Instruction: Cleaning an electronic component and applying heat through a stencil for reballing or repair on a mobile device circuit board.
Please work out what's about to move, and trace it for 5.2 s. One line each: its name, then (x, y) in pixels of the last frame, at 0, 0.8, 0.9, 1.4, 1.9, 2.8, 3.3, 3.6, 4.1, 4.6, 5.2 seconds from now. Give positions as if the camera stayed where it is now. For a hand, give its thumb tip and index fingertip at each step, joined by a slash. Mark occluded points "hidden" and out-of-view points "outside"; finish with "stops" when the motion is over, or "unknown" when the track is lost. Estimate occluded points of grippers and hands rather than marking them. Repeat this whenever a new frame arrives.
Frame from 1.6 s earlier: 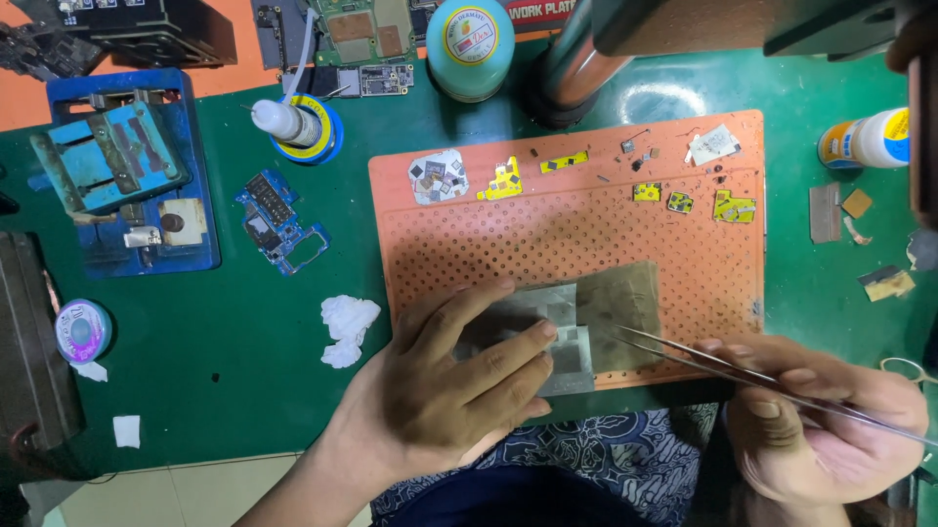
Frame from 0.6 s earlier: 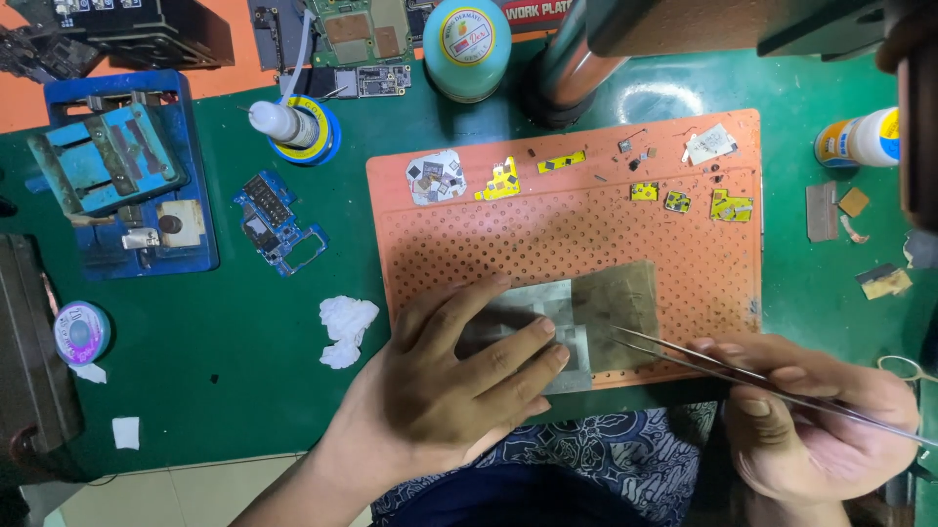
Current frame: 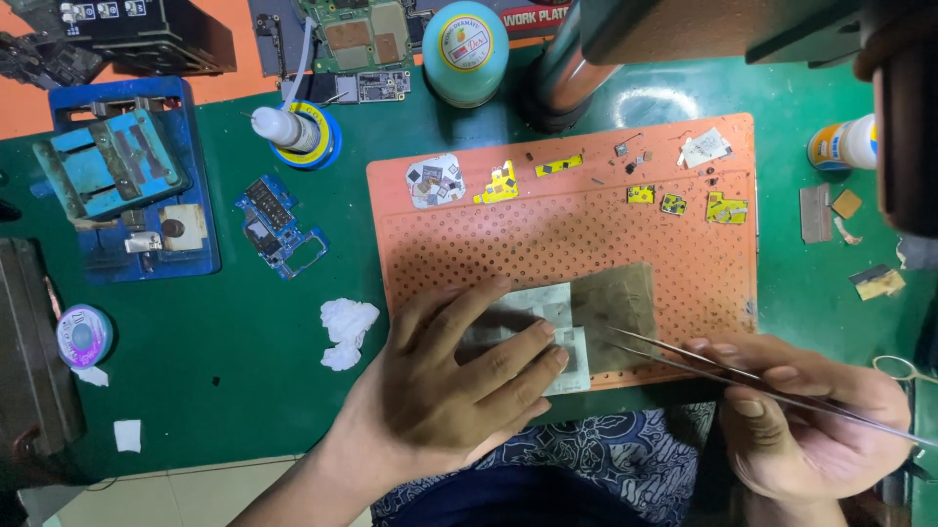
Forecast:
metal tweezers with red grip: (762, 385) (762, 388) (762, 388) (762, 388) (762, 386) (764, 391) (857, 416) (860, 430) (861, 426) (868, 427) (666, 435)
left hand: (548, 387)/(559, 356) (554, 397)/(555, 359) (557, 406)/(554, 361) (551, 391)/(550, 358) (549, 392)/(551, 356) (553, 400)/(553, 356) (550, 398)/(555, 358) (554, 401)/(553, 363) (556, 399)/(555, 365) (556, 398)/(555, 366) (532, 385)/(551, 363)
right hand: (739, 392)/(777, 385) (745, 397)/(779, 390) (745, 397)/(776, 391) (740, 396)/(778, 389) (738, 390)/(775, 386) (743, 400)/(778, 390) (835, 410)/(852, 401) (837, 422)/(855, 401) (840, 419)/(849, 400) (851, 422)/(857, 395) (659, 461)/(669, 440)

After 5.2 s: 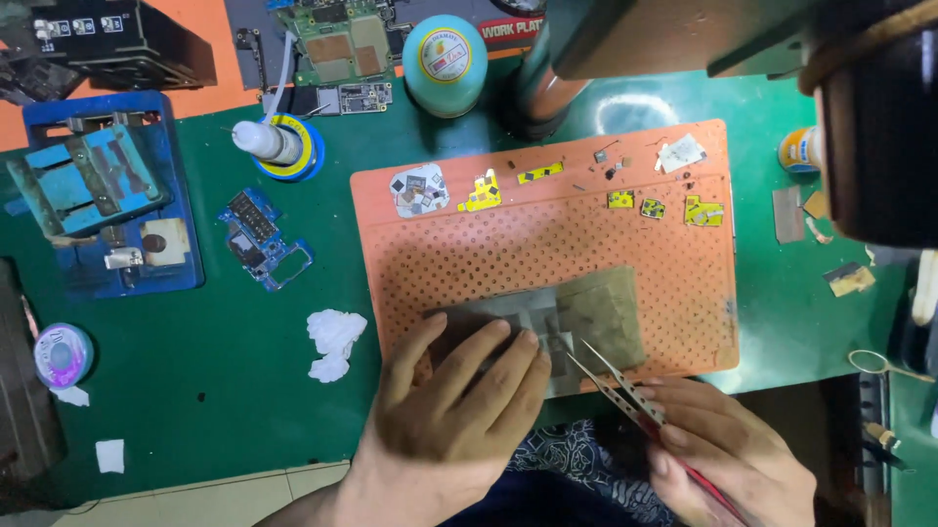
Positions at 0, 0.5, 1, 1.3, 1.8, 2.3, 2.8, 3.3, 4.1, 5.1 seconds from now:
metal tweezers with red grip: (657, 432) (655, 425) (652, 423) (645, 425) (649, 425) (612, 428) (617, 439) (619, 441) (737, 374) (710, 350)
left hand: (524, 387)/(542, 363) (524, 394)/(550, 358) (527, 389)/(549, 360) (530, 388)/(548, 360) (530, 399)/(553, 351) (533, 404)/(557, 347) (554, 398)/(555, 339) (560, 410)/(563, 346) (547, 436)/(558, 370) (548, 437)/(564, 375)
right hand: (651, 458)/(660, 437) (638, 445)/(653, 423) (637, 443)/(651, 421) (630, 445)/(646, 421) (634, 445)/(652, 423) (599, 467)/(588, 450) (605, 467)/(597, 453) (608, 464)/(598, 449) (740, 384)/(725, 355) (700, 350)/(692, 337)

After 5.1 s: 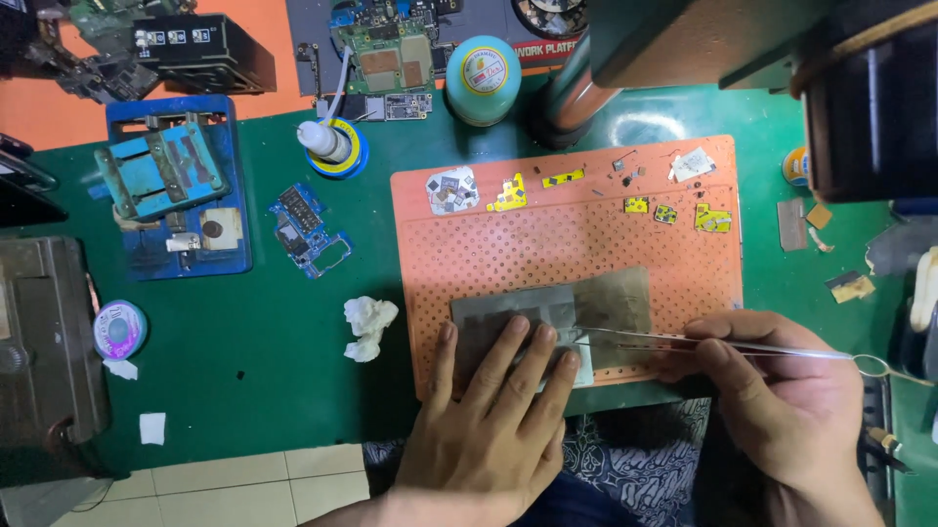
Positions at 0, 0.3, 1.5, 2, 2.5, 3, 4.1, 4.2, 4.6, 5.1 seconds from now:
teal hot air gun: hidden hidden hidden hidden hidden (441, 324) (447, 349) (443, 353) (448, 357) (453, 356)
left hand: (561, 419)/(578, 361) (548, 448)/(566, 420) outside outside unknown

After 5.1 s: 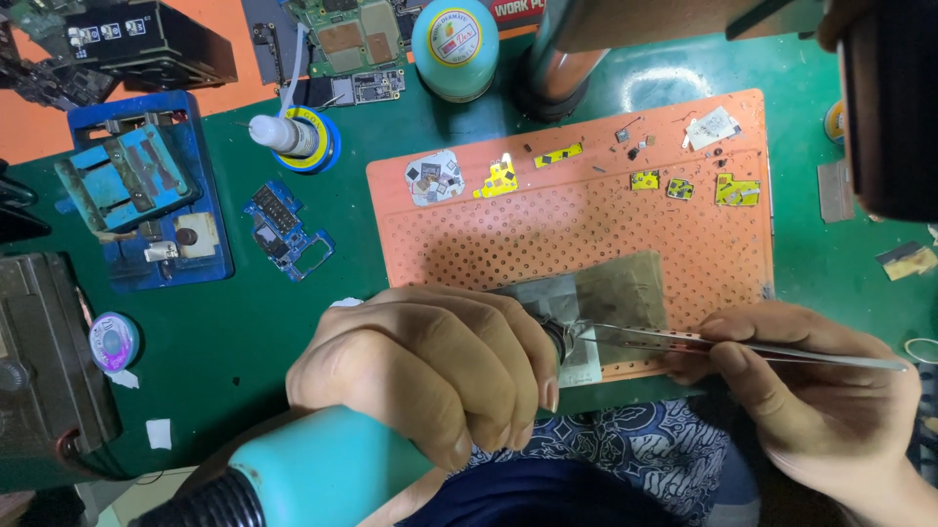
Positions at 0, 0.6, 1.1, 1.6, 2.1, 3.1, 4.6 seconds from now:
teal hot air gun: (344, 458) (356, 458) (357, 459) (363, 461) stops
left hand: (452, 426)/(452, 454) (446, 407)/(461, 458) (444, 408)/(461, 461) (449, 411)/(464, 463) (435, 418)/(470, 461) (439, 413)/(468, 460) (423, 419)/(465, 453)

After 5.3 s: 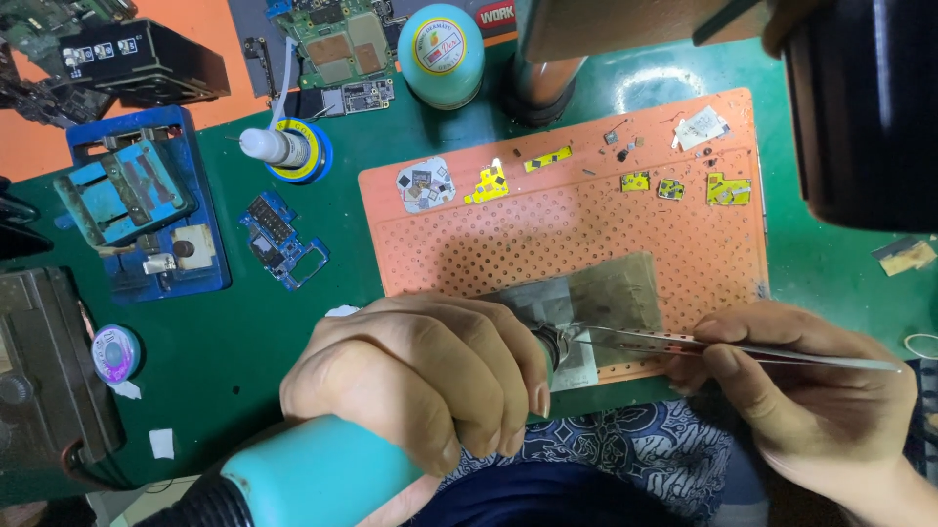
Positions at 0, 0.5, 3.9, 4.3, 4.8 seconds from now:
metal tweezers with red grip: (733, 350) (734, 350) (731, 330) (726, 337) (733, 341)
crumpled white tissue: (340, 310) (340, 310) (340, 310) (298, 355) (246, 311)
right hand: (714, 350)/(703, 338) (716, 353)/(703, 338) (731, 360)/(713, 348) (724, 367)/(708, 349) (723, 364)/(710, 348)

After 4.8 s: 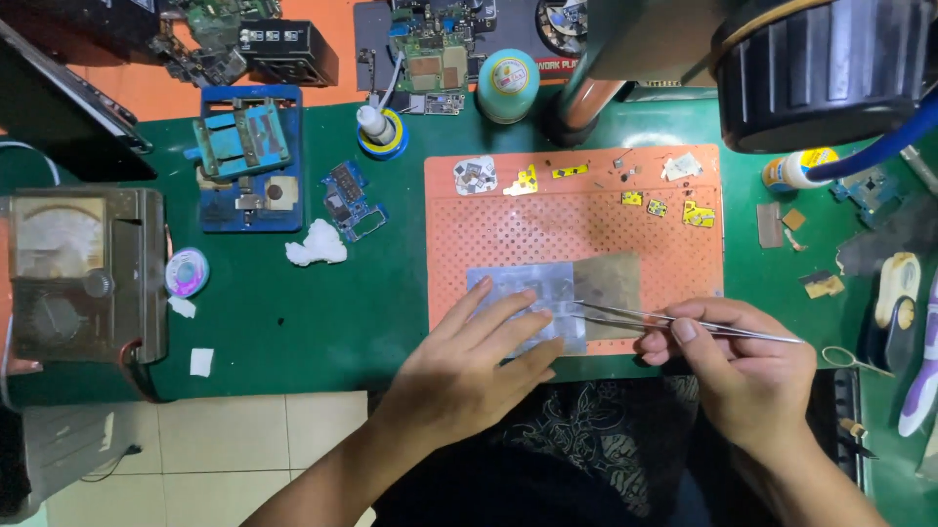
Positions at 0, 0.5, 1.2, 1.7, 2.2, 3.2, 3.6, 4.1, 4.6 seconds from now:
metal tweezers with red grip: (687, 324) (692, 333) outside (852, 288) (882, 275) stops
small razor blade with yellowish tape: (821, 283) (821, 283) (821, 283) (821, 283) (811, 290) (602, 342) (592, 316) (584, 313) (582, 312)
left hand: (553, 366)/(553, 344) (525, 342)/(557, 327) (539, 353)/(574, 335) (533, 366)/(572, 340) (537, 362)/(573, 343) (524, 352)/(558, 328) (521, 337)/(553, 322) stops
right hand: (677, 326)/(669, 318) (681, 325)/(670, 316) outside (769, 320)/(849, 275) (830, 342)/(825, 288) (612, 342)/(602, 336) (585, 341)/(589, 316) (602, 343)/(585, 309) (600, 338)/(584, 310)

